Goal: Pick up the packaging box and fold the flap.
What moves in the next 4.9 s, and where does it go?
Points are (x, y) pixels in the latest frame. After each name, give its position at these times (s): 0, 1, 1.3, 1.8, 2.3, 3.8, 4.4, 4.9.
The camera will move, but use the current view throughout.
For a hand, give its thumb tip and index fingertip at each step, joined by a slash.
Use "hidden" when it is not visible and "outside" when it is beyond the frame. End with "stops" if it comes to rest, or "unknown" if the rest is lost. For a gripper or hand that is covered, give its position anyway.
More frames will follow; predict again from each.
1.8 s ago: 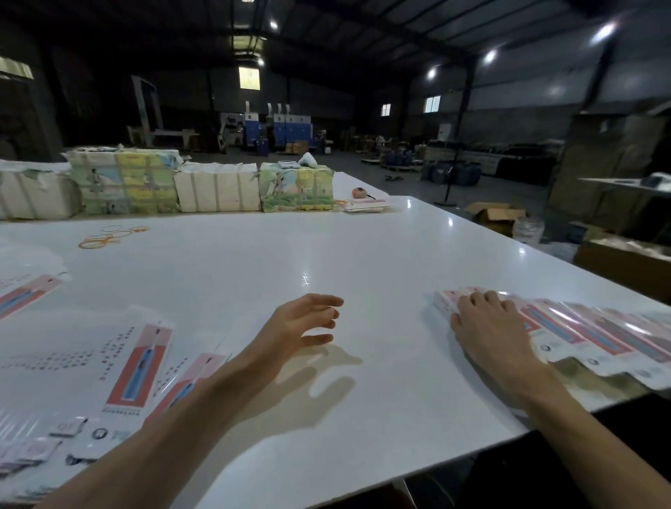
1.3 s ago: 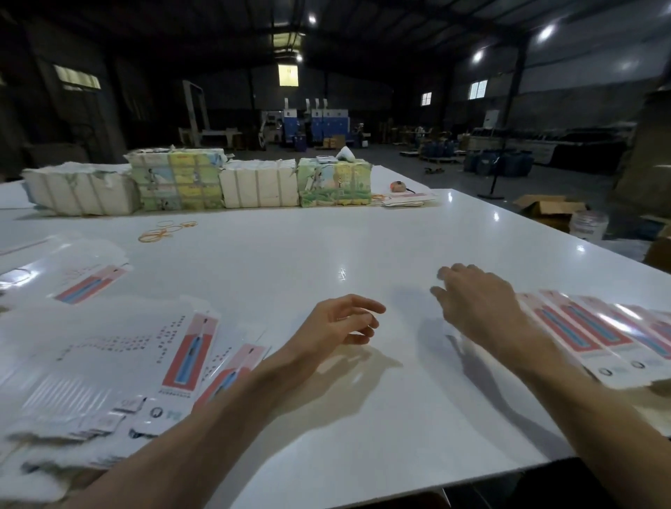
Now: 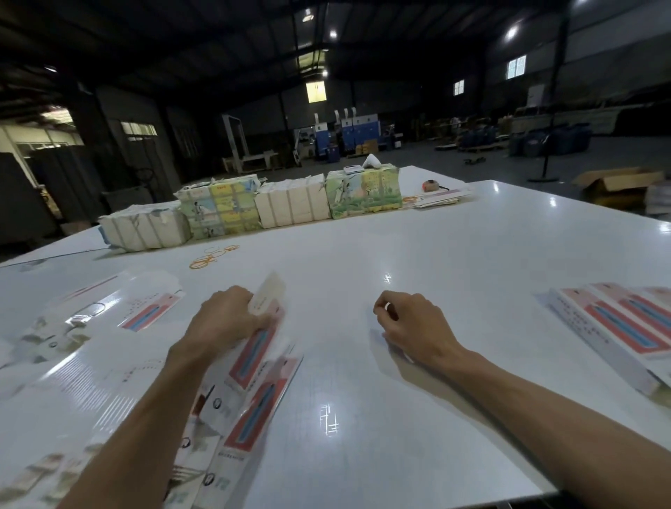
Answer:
pink and white toothbrush box: (247, 352) (352, 355) (352, 356) (349, 357) (344, 343) (349, 361) stops
left hand: (276, 314)/(259, 318) (359, 287)/(383, 303) (349, 282)/(387, 308) (351, 282)/(388, 312) (326, 278)/(375, 306) (389, 331)/(365, 285) (389, 341)/(358, 282) (387, 336)/(362, 278)
right hand: (385, 309)/(381, 317) (367, 278)/(371, 287) (369, 280)/(370, 292) (372, 275)/(371, 289) (355, 287)/(358, 264) (380, 279)/(367, 276) (376, 279)/(367, 280) (377, 280)/(364, 282)

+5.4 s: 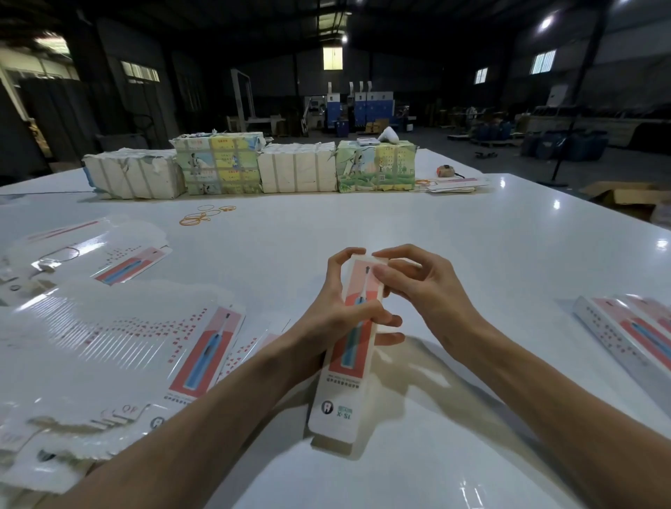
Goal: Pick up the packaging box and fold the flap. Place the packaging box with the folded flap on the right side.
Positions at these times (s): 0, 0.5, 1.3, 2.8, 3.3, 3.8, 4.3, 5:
pink and white toothbrush box: (349, 346) (365, 341) (504, 305) (645, 343) stops
pink and white toothbrush box: (199, 363) (199, 363) (199, 363) (199, 379) (199, 367) (321, 306) (354, 350) (347, 354)
left hand: (397, 315)/(368, 253) (393, 305)/(358, 259) (366, 274)/(373, 270) (239, 339)/(202, 318) (238, 332)/(192, 314) (338, 261)/(338, 260) (328, 251)/(369, 296) (349, 256)/(392, 294)
right hand: (380, 264)/(378, 263) (376, 271)/(377, 255) (491, 317)/(496, 287) (388, 290)/(386, 302) (386, 295)/(383, 306) (390, 260)/(383, 246) (360, 280)/(353, 270) (375, 266)/(369, 280)

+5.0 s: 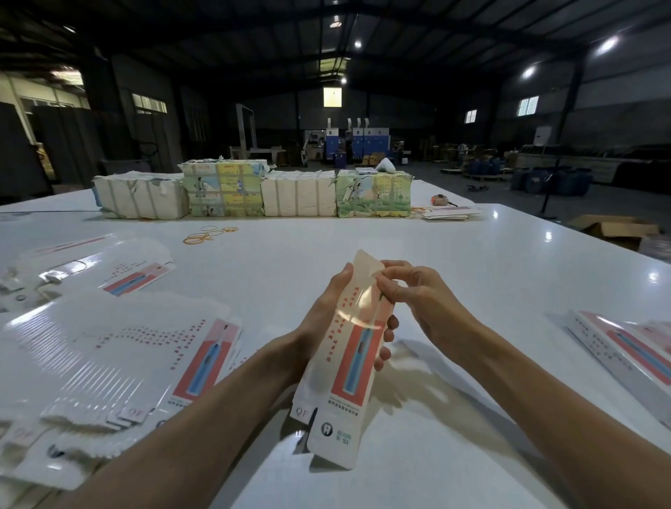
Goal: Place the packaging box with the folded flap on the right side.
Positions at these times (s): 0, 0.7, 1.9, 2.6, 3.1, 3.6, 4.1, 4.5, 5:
pink and white toothbrush box: (350, 360) (336, 347) (359, 336) (356, 352) (356, 358) (354, 360) (352, 361) (353, 359) (359, 355)
left hand: (353, 268)/(392, 307) (334, 260)/(371, 300) (388, 313)/(351, 260) (401, 328)/(363, 275) (401, 333)/(368, 275) (398, 338)/(369, 273) (400, 344)/(369, 271) (399, 341)/(373, 266) (399, 329)/(365, 270)
right hand: (376, 279)/(370, 293) (367, 276)/(364, 263) (365, 284)/(373, 253) (389, 274)/(382, 265) (396, 262)/(388, 276) (387, 268)/(377, 276) (393, 273)/(383, 277) (390, 277)/(374, 275) (378, 277)/(373, 274)

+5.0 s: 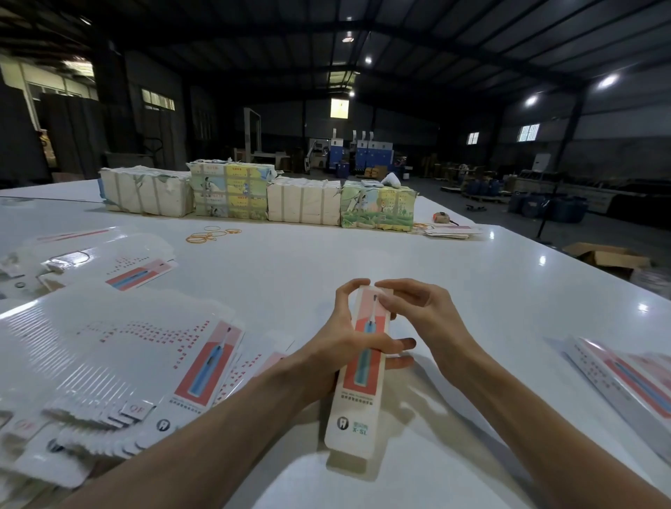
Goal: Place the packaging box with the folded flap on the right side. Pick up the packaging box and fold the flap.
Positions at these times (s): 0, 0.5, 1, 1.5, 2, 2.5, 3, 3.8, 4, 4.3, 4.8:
pink and white toothbrush box: (362, 367) (371, 362) (427, 315) (617, 382) (632, 384) stops
pink and white toothbrush box: (202, 372) (202, 372) (202, 372) (202, 372) (202, 372) (199, 384) (192, 376) (369, 367) (362, 375) stops
left hand: (403, 344)/(372, 282) (395, 327)/(365, 282) (372, 290)/(361, 274) (370, 336)/(390, 331) (337, 314)/(339, 311) (248, 349)/(203, 327) (239, 345)/(190, 324) (368, 277)/(397, 321) (348, 286)/(377, 332) (355, 285)/(388, 323) (374, 283)/(394, 327)
right hand: (384, 290)/(380, 287) (378, 292)/(377, 279) (417, 329)/(429, 305) (610, 378)/(613, 351) (396, 324)/(393, 325) (399, 325)/(387, 331) (398, 325)/(385, 332) (393, 292)/(388, 272) (376, 302)/(367, 291) (371, 288)/(368, 298) (384, 287)/(373, 298)

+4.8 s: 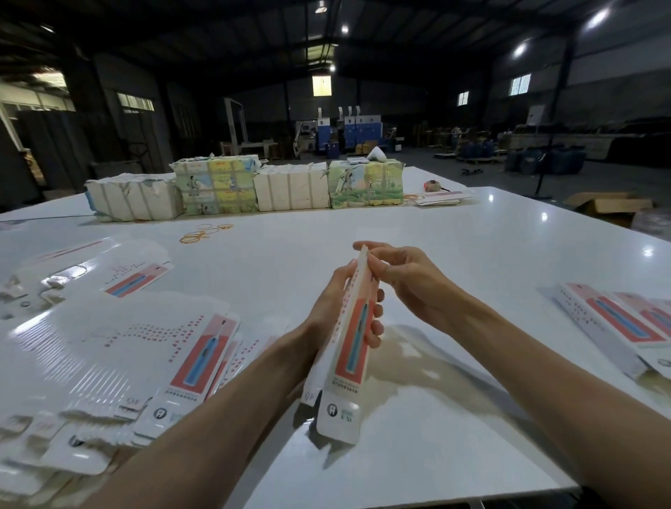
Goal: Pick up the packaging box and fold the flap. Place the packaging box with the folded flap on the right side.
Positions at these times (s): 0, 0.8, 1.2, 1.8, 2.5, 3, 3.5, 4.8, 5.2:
pink and white toothbrush box: (349, 344) (359, 324) (356, 330) (355, 335) (356, 339) (357, 344) (354, 348) (355, 314) (397, 285)
left hand: (357, 259)/(381, 299) (338, 262)/(338, 259) (393, 311)/(345, 250) (395, 313)/(351, 257) (395, 318)/(360, 259) (399, 331)/(364, 256) (392, 332)/(370, 265) (340, 273)/(339, 258) (359, 270)/(360, 263)
right hand: (366, 262)/(357, 274) (366, 254)/(378, 244) (365, 259)/(373, 248) (373, 250)/(365, 256) (383, 246)/(373, 258) (382, 261)/(377, 266) (381, 267)/(375, 271) (342, 276)/(336, 275) (394, 298)/(400, 281)

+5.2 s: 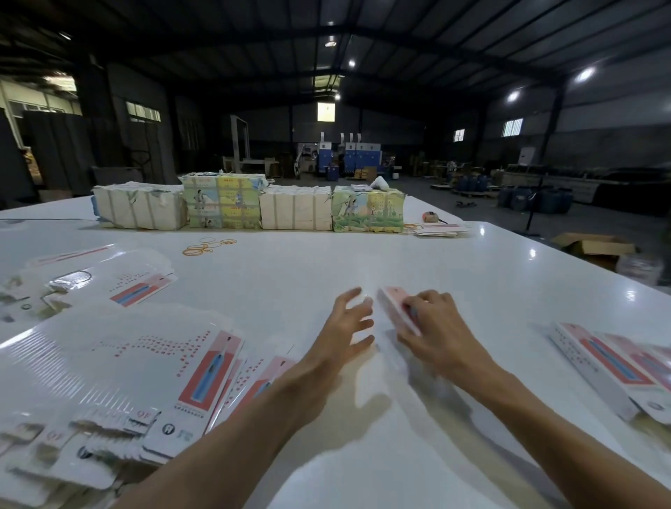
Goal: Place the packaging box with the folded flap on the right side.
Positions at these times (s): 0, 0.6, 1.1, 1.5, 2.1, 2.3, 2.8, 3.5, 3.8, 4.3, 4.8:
pink and white toothbrush box: (403, 314) (571, 349) (601, 363) stops
pink and white toothbrush box: (204, 379) (204, 379) (204, 379) (204, 372) (204, 363) (257, 320) (356, 361) (359, 363) (336, 342) (355, 348) (346, 366)
left hand: (368, 297)/(367, 290) (371, 332)/(391, 327) (365, 328)/(380, 324) (273, 324)/(267, 317) (231, 342)/(209, 322) (283, 299)/(275, 290) (351, 289)/(378, 326) (374, 297)/(390, 338) (345, 284)/(364, 319) (364, 280)/(353, 272) (387, 341)/(365, 287)
right hand: (398, 326)/(404, 310) (568, 358)/(564, 338) (392, 300)/(395, 307) (386, 325)/(378, 330) (384, 325)/(374, 330) (381, 314)/(369, 311) (372, 299)/(366, 287) (382, 284)/(374, 296) (373, 285)/(372, 269) (368, 291)/(372, 265) (367, 295)/(364, 297)

